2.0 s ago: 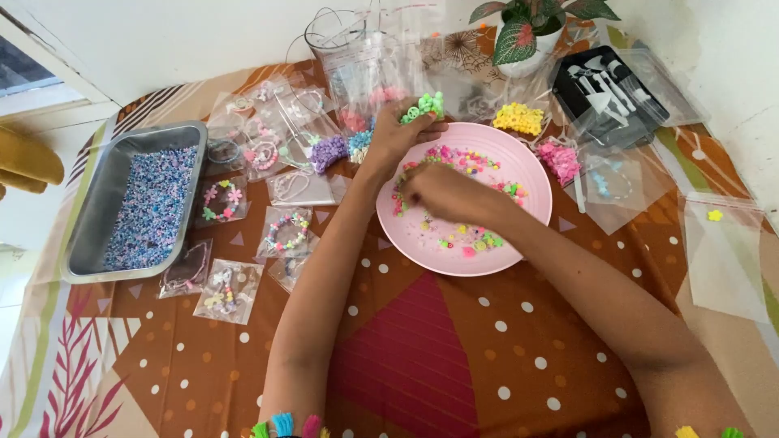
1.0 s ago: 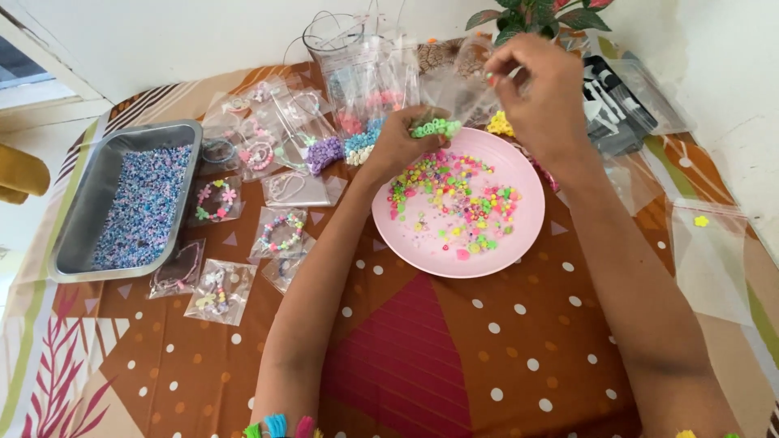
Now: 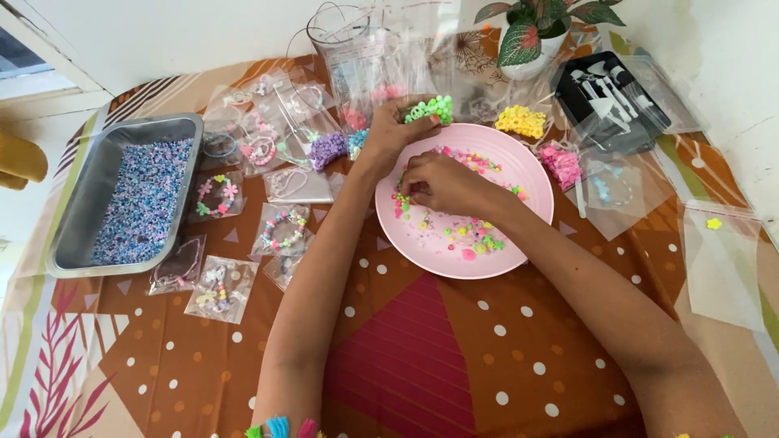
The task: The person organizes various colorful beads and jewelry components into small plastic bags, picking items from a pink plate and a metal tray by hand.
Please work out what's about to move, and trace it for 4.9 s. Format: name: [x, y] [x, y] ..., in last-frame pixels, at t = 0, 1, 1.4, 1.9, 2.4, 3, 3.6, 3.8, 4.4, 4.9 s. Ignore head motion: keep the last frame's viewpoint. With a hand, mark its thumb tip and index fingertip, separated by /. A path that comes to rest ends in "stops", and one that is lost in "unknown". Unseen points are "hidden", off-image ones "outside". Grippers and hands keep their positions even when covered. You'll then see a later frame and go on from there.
right hand: [414, 198]/[410, 197] [483, 79]/[476, 90] [437, 183]/[427, 182] [431, 185]/[430, 186] [429, 172]/[429, 166] [430, 174]/[426, 174] [420, 178]/[412, 179] [411, 189]/[406, 189] [409, 184]/[408, 187] [428, 185]/[423, 184]

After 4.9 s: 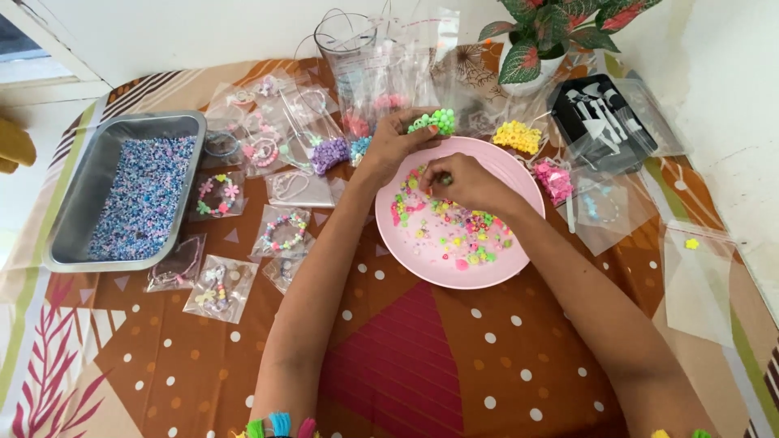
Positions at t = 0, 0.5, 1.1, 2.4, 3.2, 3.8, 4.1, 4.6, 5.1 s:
clear bag of green beads: [433, 120] [436, 122] [461, 149] [438, 121] stops
left hand: [438, 128]/[438, 110] [441, 130]/[441, 112] [463, 162]/[471, 147] [439, 131]/[440, 116] stops
right hand: [427, 195]/[422, 194] [428, 188]/[424, 185] [537, 92]/[529, 95] [487, 184]/[473, 191] [450, 175]/[442, 177] [485, 174]/[484, 174] [468, 172]/[453, 171] [509, 194]/[505, 198] [501, 196]/[495, 196]

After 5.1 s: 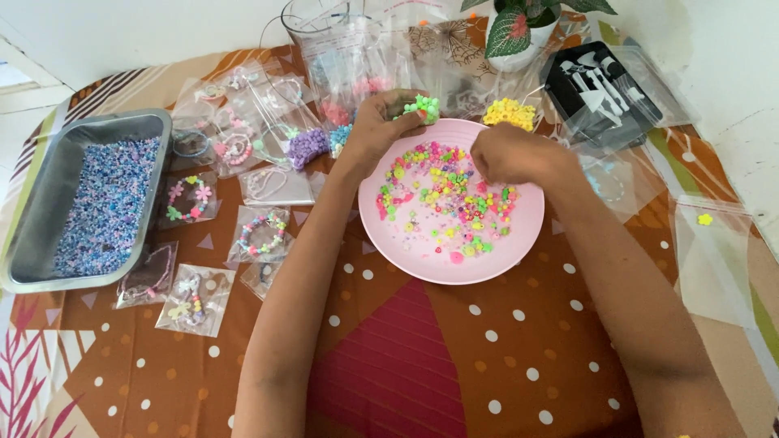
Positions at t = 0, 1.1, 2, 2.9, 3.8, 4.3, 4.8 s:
clear bag of green beads: [422, 107] [452, 134] [427, 116] stops
left hand: [426, 115]/[426, 94] [457, 150]/[464, 129] [432, 124]/[431, 106] [431, 127]/[429, 111] stops
right hand: [494, 180]/[489, 181] [504, 91]/[491, 90] [486, 180]/[498, 191] [477, 208]/[474, 202] [488, 200]/[493, 207] [487, 229]/[491, 224] [475, 194]/[477, 205]

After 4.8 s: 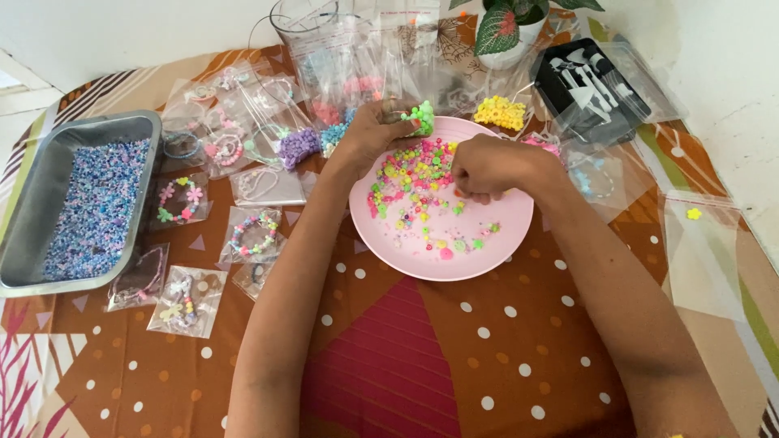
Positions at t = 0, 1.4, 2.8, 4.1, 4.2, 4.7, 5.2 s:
clear bag of green beads: [419, 117] [418, 113] [409, 103] [434, 125] [433, 125] [404, 98] [404, 99]
left hand: [420, 124]/[418, 109] [418, 121]/[419, 104] [412, 113]/[412, 90] [437, 137]/[447, 116] [437, 139]/[447, 116] [405, 105]/[401, 85] [407, 104]/[402, 87]
right hand: [468, 191]/[471, 201] [444, 178]/[443, 181] [404, 197]/[398, 201] [485, 63]/[467, 59] [481, 68]/[462, 64] [439, 171]/[430, 165] [441, 178]/[434, 186]

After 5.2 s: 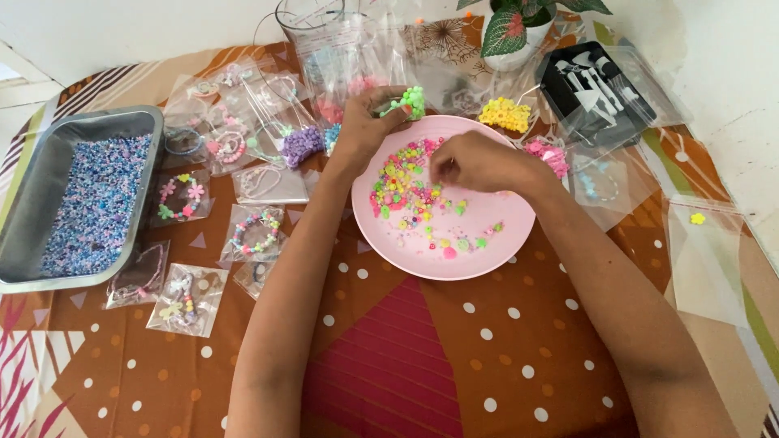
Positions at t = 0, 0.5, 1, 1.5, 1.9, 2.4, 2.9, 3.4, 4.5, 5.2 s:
clear bag of green beads: [409, 101] [409, 101] [407, 102] [363, 49] [292, 76] [298, 151] [308, 154] stops
pink plate: [444, 198] [444, 198] [444, 198] [444, 198] [444, 198] [444, 198] [443, 200] [441, 239] stops
left hand: [412, 106]/[407, 88] [411, 108]/[408, 90] [410, 107]/[406, 89] [357, 60]/[355, 42] [291, 73]/[290, 74] [288, 152]/[291, 128] [293, 144]/[291, 138] [292, 75]/[236, 29] [312, 95]/[322, 67] [300, 83]/[310, 59]
right hand: [444, 181]/[437, 188] [434, 203]/[415, 217] [473, 174]/[460, 188] [437, 168]/[409, 148] [447, 151]/[439, 158] [463, 188]/[454, 196] [492, 147]/[490, 143] [499, 183]/[507, 174] [501, 146]/[489, 148] [439, 218]/[439, 211]

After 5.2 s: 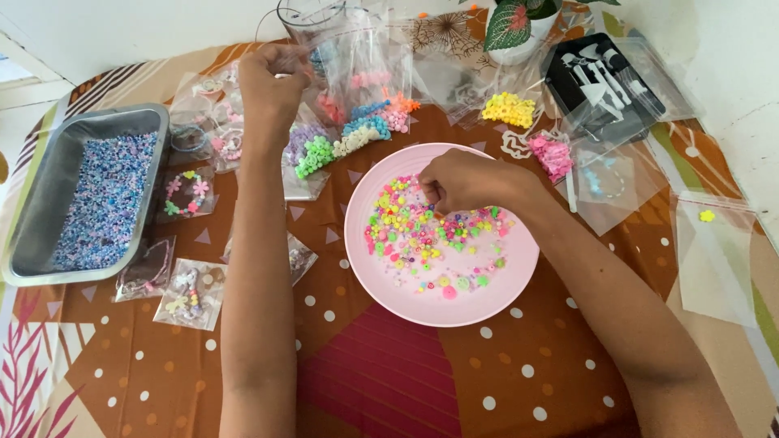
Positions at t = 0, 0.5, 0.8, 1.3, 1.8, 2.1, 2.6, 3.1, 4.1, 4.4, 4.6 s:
clear bag of coral-red beads: [331, 107] [331, 107] [331, 107] [331, 107] [331, 107] [331, 107] [331, 107] hidden hidden [335, 95] [322, 66]
left hand: [303, 79]/[312, 55] [373, 93]/[386, 82] [404, 165]/[406, 153] [395, 154]/[405, 155] [397, 153]/[402, 145] [384, 148]/[403, 149] [381, 146]/[403, 149] [338, 73]/[342, 64] [313, 97]/[329, 98] [310, 72]/[318, 45] [299, 43]/[305, 34]
right hand: [442, 214]/[442, 207] [440, 149]/[430, 154] [463, 87]/[454, 76] [459, 101]/[450, 106] [431, 213]/[433, 214] [436, 209]/[421, 203] [438, 209]/[426, 210] [466, 118]/[454, 133] [456, 114]/[448, 120] [453, 119]/[444, 121] [444, 116]/[440, 114]

